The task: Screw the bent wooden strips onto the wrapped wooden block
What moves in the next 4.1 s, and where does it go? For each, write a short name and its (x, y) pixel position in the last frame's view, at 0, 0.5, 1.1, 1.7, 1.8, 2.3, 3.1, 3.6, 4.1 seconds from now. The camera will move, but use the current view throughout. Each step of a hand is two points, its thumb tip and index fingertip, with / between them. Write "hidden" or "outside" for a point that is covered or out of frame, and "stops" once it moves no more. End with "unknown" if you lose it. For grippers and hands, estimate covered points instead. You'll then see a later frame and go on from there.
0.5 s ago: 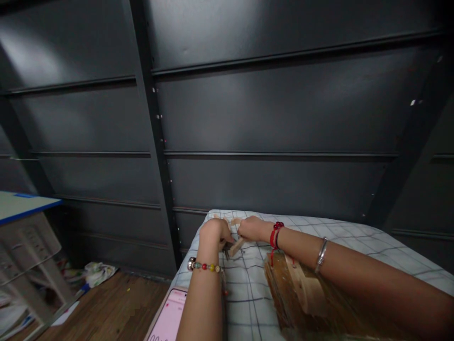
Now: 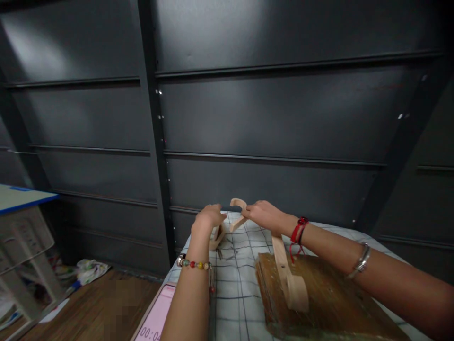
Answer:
plastic-wrapped wooden block: (321, 301) (321, 301) (321, 301) (321, 301) (312, 298) (305, 294) (323, 309) (331, 318) (331, 318)
bent wooden strip with a screw: (287, 273) (287, 273) (287, 273) (287, 273) (289, 273) (289, 272) (331, 331) (334, 331) (334, 331)
bent wooden strip: (242, 215) (300, 232) (319, 275) (318, 274) (320, 274) (315, 274) (315, 289) (323, 287) (324, 288)
left hand: (226, 216)/(222, 212) (283, 218)/(283, 201) (300, 242)/(309, 239) (301, 244)/(307, 238) (299, 244)/(303, 230) (286, 237)/(282, 222) (297, 287)/(290, 251) (295, 276)/(293, 271) (297, 286)/(291, 246)
right hand: (247, 222)/(243, 216) (316, 249)/(302, 245) (335, 294)/(318, 286) (339, 312)/(319, 288) (347, 334)/(324, 286) (361, 332)/(342, 294) (344, 274)/(333, 261) (359, 291)/(353, 281) unknown

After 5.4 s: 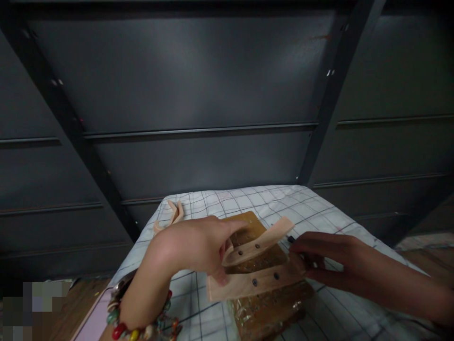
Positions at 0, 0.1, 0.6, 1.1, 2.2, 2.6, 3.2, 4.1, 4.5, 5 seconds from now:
plastic-wrapped wooden block: (260, 275) (261, 274) (262, 268) (258, 270) (252, 270) (255, 272) (256, 276) stops
bent wooden strip with a screw: (264, 280) (264, 279) (273, 278) (262, 277) (257, 280) (256, 281) (256, 285) stops
bent wooden strip: (249, 250) (249, 250) (251, 249) (246, 249) (242, 251) (243, 251) (246, 254) (246, 254) (244, 236) (219, 232)
left hand: (219, 284)/(249, 235) (220, 281)/(248, 232) (247, 315)/(267, 243) (252, 324)/(246, 278) (259, 323)/(240, 278) (258, 328)/(239, 278) (215, 290)/(205, 250) (202, 222)/(205, 218) (221, 261)/(219, 246) (216, 233)/(214, 220)
right hand: (305, 270)/(295, 269) (304, 271)/(291, 265) (305, 268)/(285, 256) (305, 264)/(285, 255) (295, 272)/(277, 257) (298, 275)/(279, 265) (307, 286)/(293, 274) (244, 234)/(242, 231) (256, 218)/(256, 216) (188, 200)/(187, 189)

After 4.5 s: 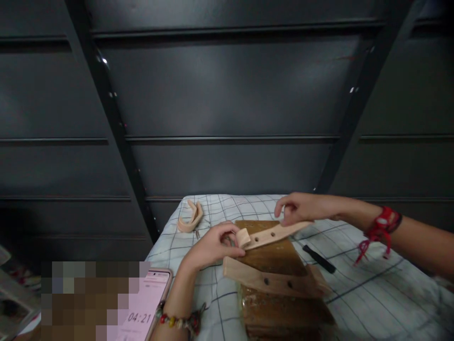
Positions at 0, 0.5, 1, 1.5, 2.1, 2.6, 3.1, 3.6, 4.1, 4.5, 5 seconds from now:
bent wooden strip: (265, 237) (246, 228) (246, 233) (267, 236) (273, 252) (269, 252) (270, 253) (270, 254) (270, 254) (270, 255) (269, 244)
left hand: (246, 255)/(243, 243) (242, 230)/(238, 219) (234, 226)/(232, 225) (240, 226)/(234, 215) (240, 251)/(238, 239) (235, 238)/(235, 235) (236, 236)/(236, 234) (232, 232)/(235, 230) (234, 231)/(237, 232) (233, 230)/(236, 230) (231, 223)/(233, 222)
right hand: (277, 221)/(276, 220) (222, 197)/(219, 188) (260, 257)/(245, 227) (294, 242)/(294, 254) (305, 245)/(291, 244) (301, 247)/(289, 243) (301, 247)/(289, 242) (305, 250)/(287, 241) (306, 254)/(286, 241) (306, 256)/(284, 240) (303, 239)/(285, 229)

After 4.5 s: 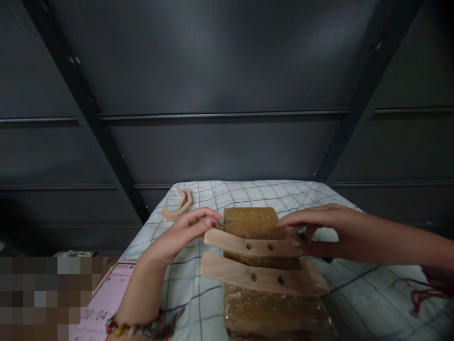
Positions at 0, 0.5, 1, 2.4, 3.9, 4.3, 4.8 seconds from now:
bent wooden strip: (259, 247) (259, 235) (259, 245) (258, 248) stops
black screwdriver: (326, 259) (326, 259) (326, 259) (326, 259) (326, 259) (326, 259) (319, 249)
small metal screw: hidden hidden hidden hidden hidden (190, 207) (196, 188)
left hand: (215, 220)/(221, 221) (213, 213)/(217, 211) (219, 223)/(221, 222) (213, 222)/(221, 218) (188, 217)/(195, 215) (196, 207)/(197, 208) (196, 190)/(194, 188)
right hand: (301, 250)/(276, 232) (298, 230)/(277, 219) (298, 242)/(280, 233) (301, 246)/(278, 231) (218, 211)/(215, 208) (269, 209)/(266, 204) (315, 245)/(309, 237)

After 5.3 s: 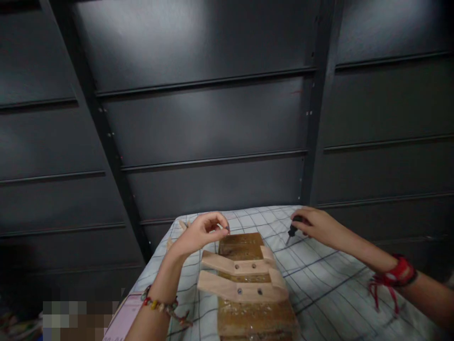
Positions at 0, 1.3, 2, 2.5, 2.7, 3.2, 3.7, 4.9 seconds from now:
black screwdriver: (294, 227) (236, 218) (234, 216) (233, 221) (233, 224) (231, 225) (231, 224) (234, 223)
small metal screw: (228, 231) (237, 260) (238, 261) (238, 263) (238, 265) (236, 267) (239, 266) (240, 264)
left hand: (230, 232)/(226, 232) (236, 261)/(238, 258) (238, 265)/(244, 243) (236, 265)/(241, 247) (236, 278)/(241, 253) (235, 275)/(236, 266) (237, 271)/(241, 267) (241, 269)/(244, 256)
right hand: (289, 222)/(287, 220) (244, 224)/(240, 226) (244, 218)/(239, 219) (242, 225)/(238, 229) (240, 228)/(237, 234) (238, 231)/(233, 232) (239, 227)/(236, 232) (239, 226)/(238, 231)

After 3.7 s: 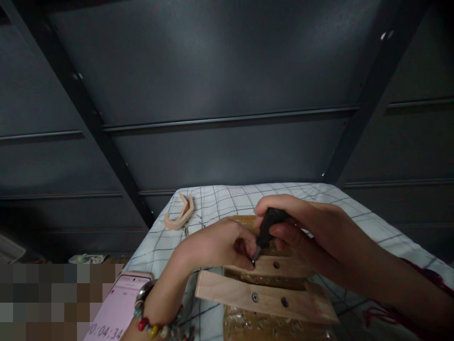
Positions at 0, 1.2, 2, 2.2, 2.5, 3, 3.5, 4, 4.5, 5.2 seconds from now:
black screwdriver: (267, 229) (268, 227) (267, 224) (267, 224) (266, 223) (265, 220) (263, 220) (262, 219) (262, 225) (260, 220)
left hand: (250, 270)/(256, 264) (257, 270)/(261, 252) (250, 262)/(259, 249) (248, 259)/(256, 252) (248, 259)/(250, 254) (250, 260)/(253, 255) (249, 259)/(254, 255) (250, 259)/(253, 255) (249, 259)/(254, 244) (249, 258)/(255, 248)
right hand: (267, 222)/(261, 228) (266, 220)/(263, 227) (263, 226)/(257, 220) (260, 227)/(256, 220) (259, 224)/(253, 216) (259, 225)/(253, 211) (256, 223)/(249, 208) (254, 223)/(250, 209) (255, 230)/(249, 213) (255, 224)/(248, 210)

